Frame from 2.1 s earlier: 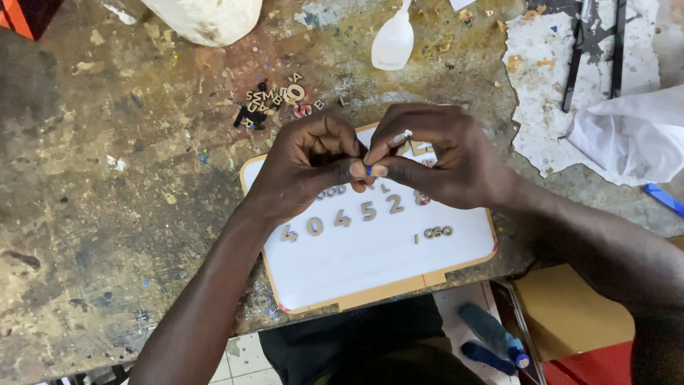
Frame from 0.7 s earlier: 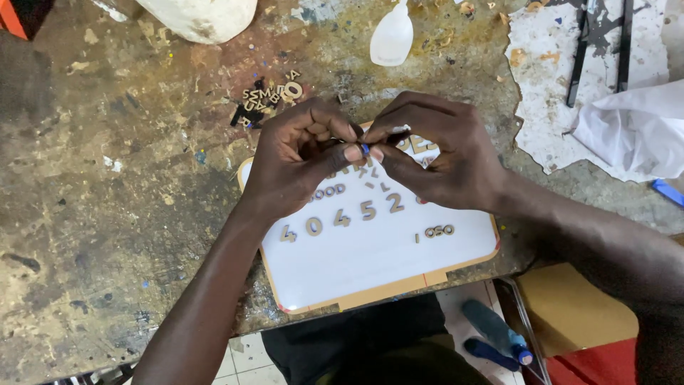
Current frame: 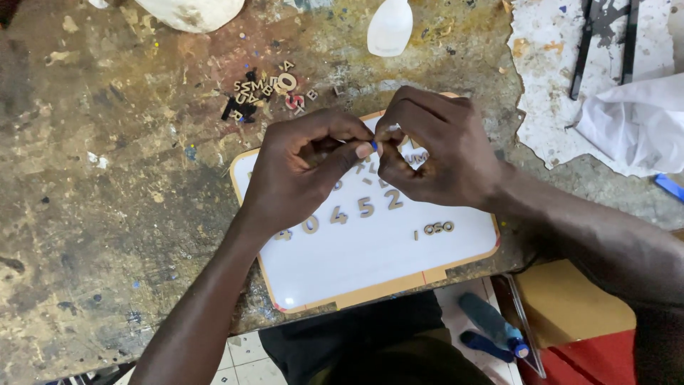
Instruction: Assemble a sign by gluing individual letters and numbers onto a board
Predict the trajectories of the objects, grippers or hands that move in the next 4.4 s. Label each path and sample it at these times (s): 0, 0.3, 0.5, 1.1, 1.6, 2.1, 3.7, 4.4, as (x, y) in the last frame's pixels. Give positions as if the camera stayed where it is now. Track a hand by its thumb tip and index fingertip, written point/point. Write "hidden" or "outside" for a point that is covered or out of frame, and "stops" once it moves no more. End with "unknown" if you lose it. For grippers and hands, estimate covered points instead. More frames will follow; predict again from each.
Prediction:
white glue bottle: (390, 27) (390, 27) (390, 27) (390, 27) (390, 27) (390, 27) (390, 27) (391, 41)
small blue letter S: (374, 145) (374, 148) (374, 144) (371, 144) (362, 134) (354, 124) (361, 135) (315, 165)
left hand: (371, 144)/(368, 152) (375, 150)/(368, 151) (374, 146)/(368, 150) (372, 150)/(368, 144) (361, 139)/(362, 132) (350, 127)/(357, 118) (363, 140)/(361, 124) (317, 165)/(317, 161)
right hand: (383, 145)/(384, 137) (379, 145)/(381, 142) (386, 143)/(382, 139) (399, 131)/(385, 136) (404, 70)/(402, 77) (412, 105)/(399, 122) (415, 44)/outside (406, 64)/(398, 36)

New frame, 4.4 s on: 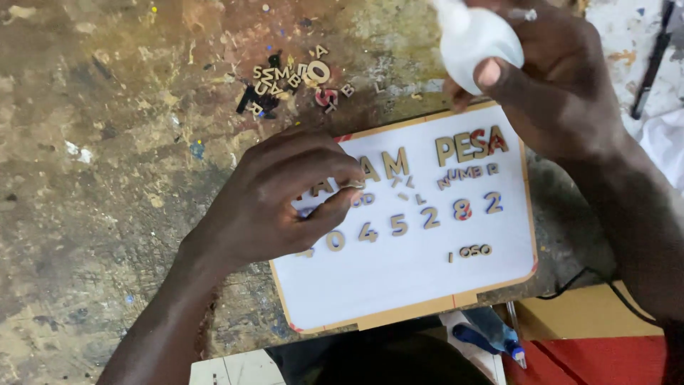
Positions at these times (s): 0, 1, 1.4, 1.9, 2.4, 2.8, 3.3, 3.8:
white glue bottle: (478, 45) (466, 108) stops
right hand: (477, 70)/(460, 28) (450, 115)/(452, 105) (444, 118)/(446, 112) (444, 119)/(448, 109) (448, 114)/(450, 107) (446, 116)/(451, 112) stops

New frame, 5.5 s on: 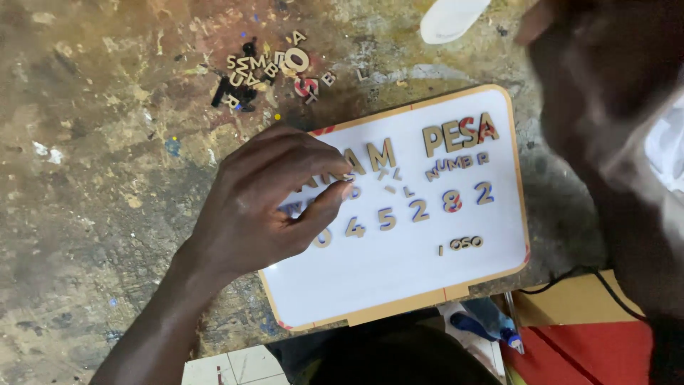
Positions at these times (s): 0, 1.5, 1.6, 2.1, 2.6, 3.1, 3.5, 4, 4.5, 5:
small blue letter S: (348, 178) (370, 193) (368, 192) stops
left hand: (349, 183)/(348, 172) (341, 171)/(344, 162) (340, 168)/(346, 162) (337, 163)/(342, 163) stops
right hand: (494, 42)/(534, 32) (372, 192)/(378, 185) (372, 191)/(375, 185) (364, 192)/(369, 186) (366, 192)/(368, 185) (365, 194)/(370, 184) (367, 196)/(371, 183) (366, 193)/(371, 182) (367, 194)/(372, 182) (372, 191)/(372, 181)

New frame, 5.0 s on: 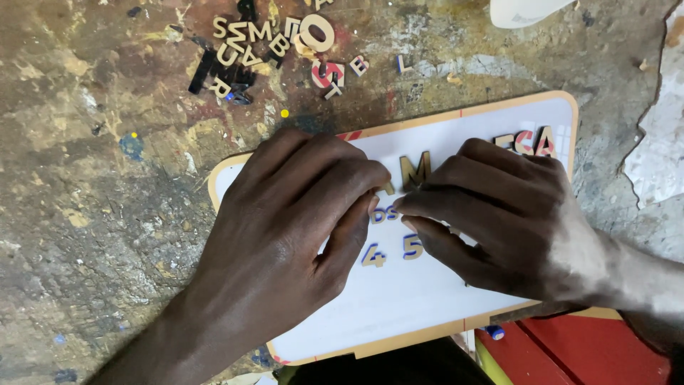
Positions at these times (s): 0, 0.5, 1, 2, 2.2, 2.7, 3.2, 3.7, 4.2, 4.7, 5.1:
white sign board with tan border: (404, 229) (404, 229) (404, 229) (404, 229) (404, 229) (404, 229) (404, 229) (404, 229) (411, 238) (410, 231) (425, 248)
left hand: (373, 187)/(377, 188) (388, 208)/(386, 208) (392, 221)/(400, 214) (400, 215)/(396, 217) (371, 215)/(392, 216) (360, 220)/(380, 220) (358, 218)/(377, 222) (360, 219)/(384, 215) (335, 277)/(354, 140) (327, 331)/(267, 260) (356, 333)/(268, 272)
right hand: (405, 216)/(406, 203) (416, 198)/(421, 197) (418, 213)/(425, 209) (412, 211)/(419, 210) (402, 221)/(404, 207) (401, 210)/(400, 217) (402, 209)/(399, 207) (449, 187)/(422, 178) (494, 166)/(485, 131) (613, 204)/(601, 183) (595, 246)/(629, 200)

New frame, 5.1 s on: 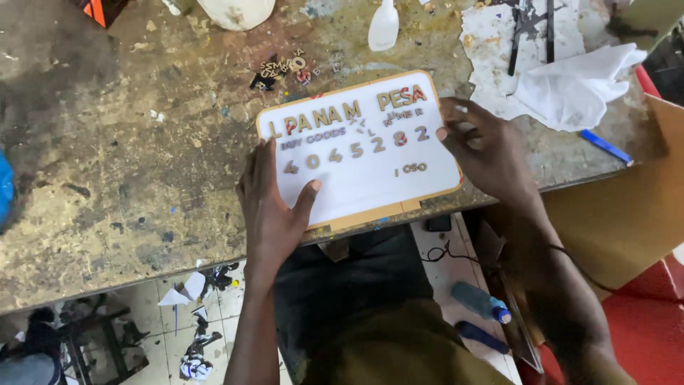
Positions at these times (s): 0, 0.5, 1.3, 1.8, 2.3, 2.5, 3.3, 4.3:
white sign board with tan border: (358, 152) (345, 119) (332, 118) (334, 119) (330, 128) (331, 133) (326, 135) (321, 102)
small purple NUMBER letters: (404, 115) (404, 115) (404, 115) (404, 115) (385, 87) (392, 91) hidden hidden
left hand: (314, 178)/(270, 136) (251, 134)/(224, 114) (235, 120)/(218, 88) (244, 126)/(228, 96) (242, 139)/(227, 112) (243, 144)/(228, 116) (242, 144)/(226, 117) (227, 136)/(198, 99)
right hand: (442, 129)/(442, 98) (439, 107)/(448, 72) (423, 119)/(431, 82) (389, 191)/(382, 138) (388, 154)/(388, 97) (326, 159)/(322, 104) (392, 144)/(390, 92) (426, 85)/(437, 41)

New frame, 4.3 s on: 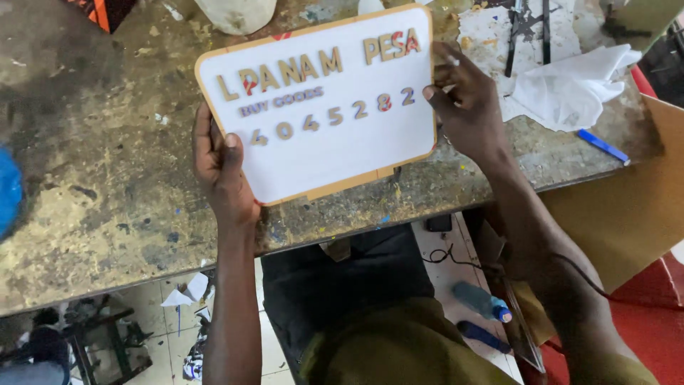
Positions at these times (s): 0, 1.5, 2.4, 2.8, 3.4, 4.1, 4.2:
white sign board with tan border: (325, 107) (333, 85) (333, 85) (333, 85) (334, 85) (311, 158) (308, 171)
left hand: (234, 140)/(205, 105) (236, 129)/(200, 98) (235, 128)/(200, 96) (235, 130)/(200, 96) (237, 130)/(203, 99) (219, 140)/(211, 108) (220, 145)/(216, 117)
right hand: (428, 89)/(438, 46) (443, 71)/(469, 26) (443, 72)/(467, 26) (443, 72)/(467, 25) (442, 71)/(466, 26) (410, 123)/(412, 81) (403, 127)/(400, 95)

